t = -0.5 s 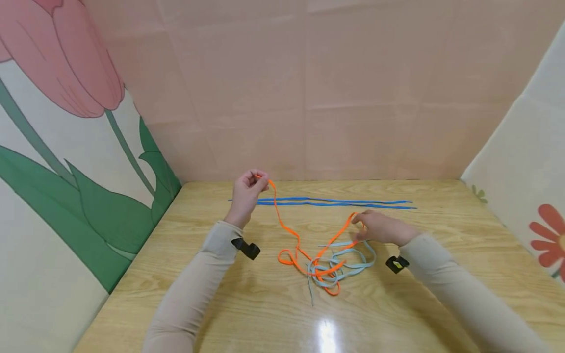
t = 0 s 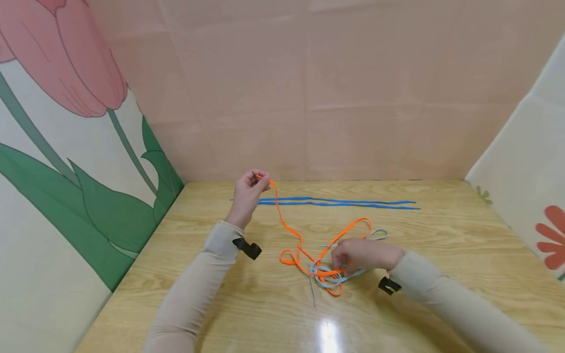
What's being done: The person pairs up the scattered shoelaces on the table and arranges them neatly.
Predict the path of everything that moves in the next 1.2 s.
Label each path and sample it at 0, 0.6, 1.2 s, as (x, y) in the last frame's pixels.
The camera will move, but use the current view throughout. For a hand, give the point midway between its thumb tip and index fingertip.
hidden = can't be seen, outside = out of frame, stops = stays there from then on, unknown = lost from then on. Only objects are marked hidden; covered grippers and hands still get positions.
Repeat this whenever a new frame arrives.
orange shoelace: (295, 255) (295, 255) (309, 229)
left hand: (279, 176) (278, 176) (240, 159)
right hand: (353, 272) (358, 277) (404, 183)

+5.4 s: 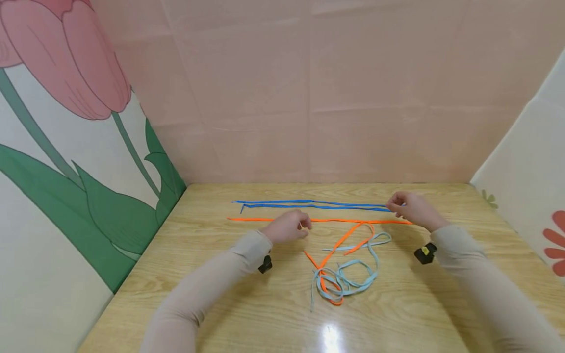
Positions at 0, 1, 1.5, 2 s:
left hand: (318, 233) (326, 232) (324, 225) (309, 197)
right hand: (398, 207) (371, 230) (359, 255) (360, 253)

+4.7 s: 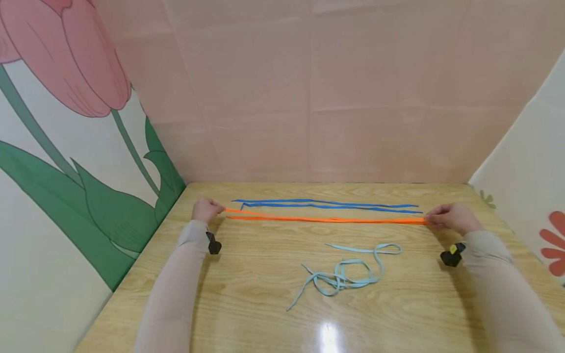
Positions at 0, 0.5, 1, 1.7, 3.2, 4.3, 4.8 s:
light blue shoelace: (364, 283) (364, 283) (364, 283) (364, 283) (364, 283) (363, 283) (363, 254)
left hand: (232, 208) (234, 212) (237, 215) (237, 219) (318, 270) (320, 275) (317, 240)
right hand: (436, 219) (434, 222) (433, 225) (431, 224) (425, 206) (419, 205) (372, 215)

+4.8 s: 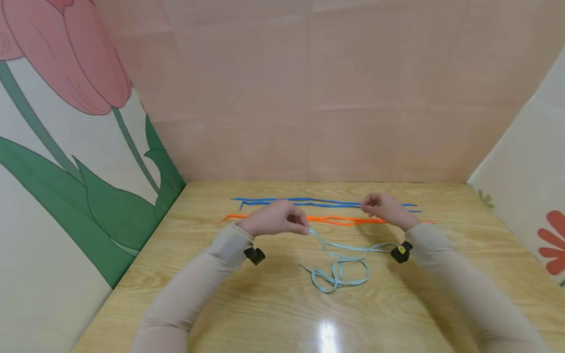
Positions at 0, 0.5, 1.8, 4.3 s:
light blue shoelace: (364, 249) (356, 259) (336, 193) (331, 236)
left hand: (318, 235) (317, 238) (227, 191) (254, 214)
right hand: (372, 211) (338, 245) (471, 199) (434, 217)

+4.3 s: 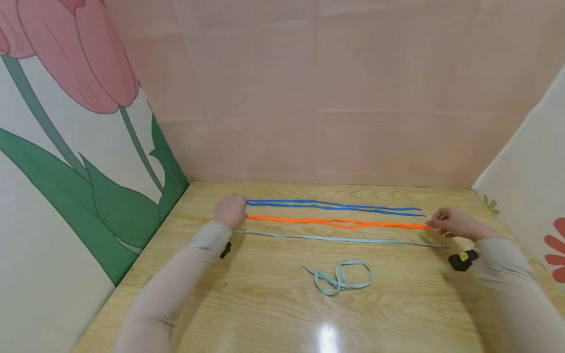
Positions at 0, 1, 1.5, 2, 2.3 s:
light blue shoelace: (341, 280) (341, 280) (341, 281) (340, 282) (329, 253)
left hand: (257, 215) (317, 273) (317, 274) (316, 273) (306, 237)
right hand: (438, 222) (380, 230) unknown

